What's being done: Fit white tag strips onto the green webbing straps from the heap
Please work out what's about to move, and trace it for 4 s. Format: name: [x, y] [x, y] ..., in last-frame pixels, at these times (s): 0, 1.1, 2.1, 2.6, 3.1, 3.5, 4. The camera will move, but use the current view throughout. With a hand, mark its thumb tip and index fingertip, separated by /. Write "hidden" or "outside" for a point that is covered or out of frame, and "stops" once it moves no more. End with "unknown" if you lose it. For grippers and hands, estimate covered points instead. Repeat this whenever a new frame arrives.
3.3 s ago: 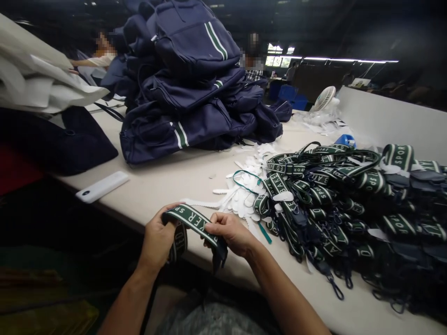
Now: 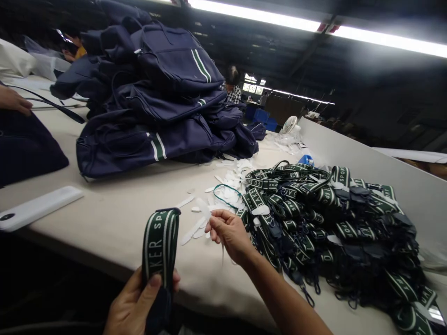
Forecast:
green lettered webbing strap: [159, 261] [185, 258] [191, 247] [185, 243] [193, 267] [193, 266] [197, 276]
white tag strip: [221, 238] [204, 249] [177, 247] [187, 257] [186, 266] [195, 282] [187, 278]
left hand: [164, 269]/[168, 265] [184, 272]/[190, 265] [184, 260]/[189, 270] [181, 256]/[185, 252] [195, 272]/[195, 280] [195, 277]/[195, 278] [193, 289]/[197, 283]
right hand: [210, 217]/[210, 217] [198, 258]/[203, 235] [193, 255]/[191, 266] [191, 256]/[189, 266] [201, 275]/[203, 290] [200, 290]/[201, 270] [195, 286]/[185, 290]

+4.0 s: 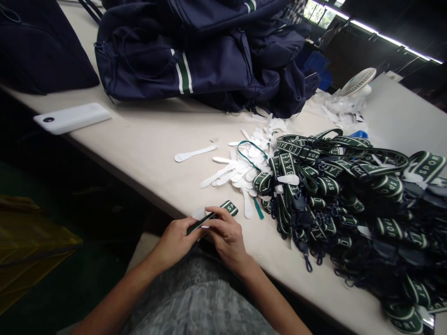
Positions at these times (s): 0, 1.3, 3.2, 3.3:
white tag strip: [203, 217] [205, 210] [211, 212] [210, 214]
left hand: [206, 226]/[210, 223] [202, 210]/[203, 211] unknown
right hand: [209, 226]/[201, 227] [205, 210]/[204, 210] [217, 209]/[217, 221] [216, 209]/[217, 220]

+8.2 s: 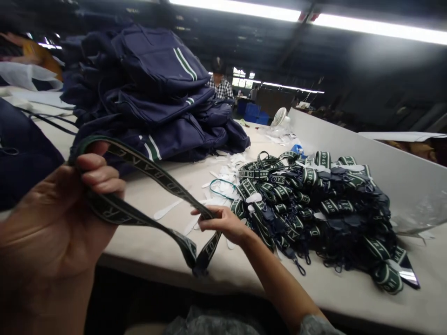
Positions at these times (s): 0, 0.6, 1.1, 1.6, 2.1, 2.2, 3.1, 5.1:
green lettered webbing strap: [150, 172] [159, 176] [142, 208] [177, 173] [181, 162] [183, 164] [149, 189] [195, 204]
right hand: [199, 231]/[190, 218] [207, 250]/[184, 263] [193, 267]/[199, 244] [239, 208]/[231, 215] [226, 199]/[223, 194] [225, 202]/[223, 198] [219, 221]/[209, 202] [214, 247]/[206, 240]

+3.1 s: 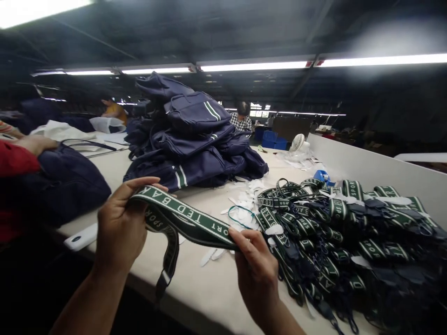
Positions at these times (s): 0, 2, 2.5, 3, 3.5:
green lettered webbing strap: [183, 216] [217, 231] [197, 237] [191, 237] [222, 276]
left hand: [158, 191]/[158, 182] [207, 208]/[218, 211] [181, 207]/[194, 203] [167, 205]/[180, 198] [181, 230]/[164, 207]
right hand: [239, 252]/[230, 231] [234, 281]/[225, 272] [219, 284]/[209, 299] [211, 286]/[220, 293] [240, 292]/[228, 293]

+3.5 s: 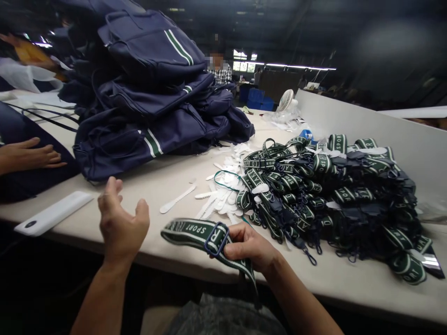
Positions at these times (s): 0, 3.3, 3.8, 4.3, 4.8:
green lettered webbing strap: [206, 238] hidden hidden [163, 232] [172, 243]
white tag strip: hidden [215, 163] [212, 148] [209, 198] [218, 210]
right hand: [225, 251]/[214, 252] [211, 165]/[214, 164] [211, 151]/[212, 151] [205, 189]/[208, 191] [216, 210]/[218, 211]

